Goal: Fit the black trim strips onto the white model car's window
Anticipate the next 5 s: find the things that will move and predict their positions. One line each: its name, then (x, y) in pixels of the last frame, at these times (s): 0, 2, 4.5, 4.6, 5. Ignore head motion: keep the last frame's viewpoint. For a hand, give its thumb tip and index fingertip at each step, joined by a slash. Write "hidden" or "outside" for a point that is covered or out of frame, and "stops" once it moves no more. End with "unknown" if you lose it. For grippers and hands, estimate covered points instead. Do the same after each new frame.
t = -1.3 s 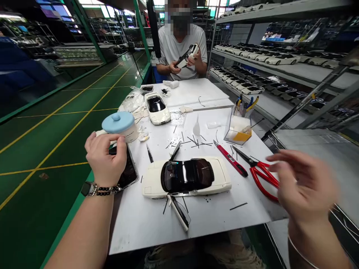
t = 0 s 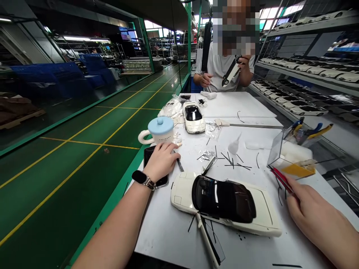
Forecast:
left hand: (175, 158)/(179, 160) (206, 178)/(209, 173) stops

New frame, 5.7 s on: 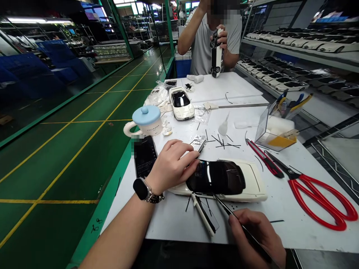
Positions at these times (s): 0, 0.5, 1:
black metal tweezers: (245, 230) (249, 233) (254, 237)
left hand: (196, 160)/(199, 157) (207, 179)/(213, 180) (206, 172)/(211, 171)

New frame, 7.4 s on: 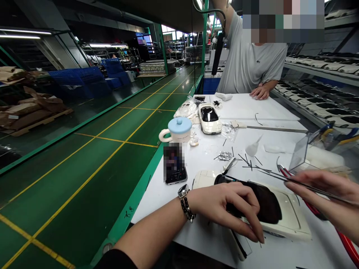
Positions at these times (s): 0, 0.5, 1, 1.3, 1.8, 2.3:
black metal tweezers: hidden (260, 157) (257, 159) (259, 158) (273, 158) (287, 161)
left hand: (258, 243)/(259, 241) (252, 249)/(257, 247) (251, 247)/(254, 246) (250, 247)/(254, 247) (249, 241)/(255, 239) (248, 236)/(252, 238)

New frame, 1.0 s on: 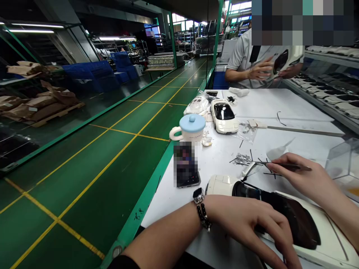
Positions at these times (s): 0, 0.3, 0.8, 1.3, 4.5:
black metal tweezers: (285, 166) (288, 165) (308, 168) (334, 174) (208, 139)
right hand: (268, 165)/(275, 164) (271, 165)/(278, 165) (288, 162)/(296, 164) (305, 165)/(315, 170) (202, 142)/(208, 138)

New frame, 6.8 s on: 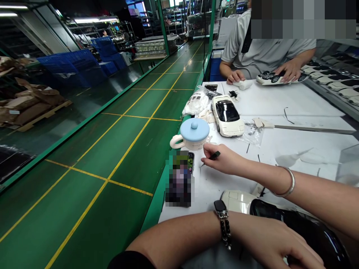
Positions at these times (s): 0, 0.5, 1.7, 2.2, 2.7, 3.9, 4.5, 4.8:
black metal tweezers: (211, 158) (210, 159) (242, 158) (217, 156) (214, 156) (212, 157) (210, 159) (209, 158)
right hand: (205, 160)/(211, 158) (204, 160)/(210, 158) (231, 158)/(238, 160) (212, 162)/(216, 157) (209, 161)/(213, 156) (209, 161)/(212, 157) (207, 161)/(210, 157) (206, 160)/(209, 156)

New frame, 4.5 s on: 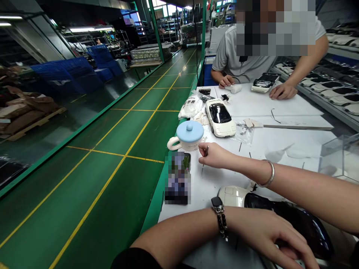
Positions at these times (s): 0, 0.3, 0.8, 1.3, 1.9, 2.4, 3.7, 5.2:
black metal tweezers: (205, 158) (204, 157) (206, 156) (207, 156) (205, 157) (208, 156) (212, 154) hidden
left hand: outside outside outside outside outside outside outside (346, 268)/outside

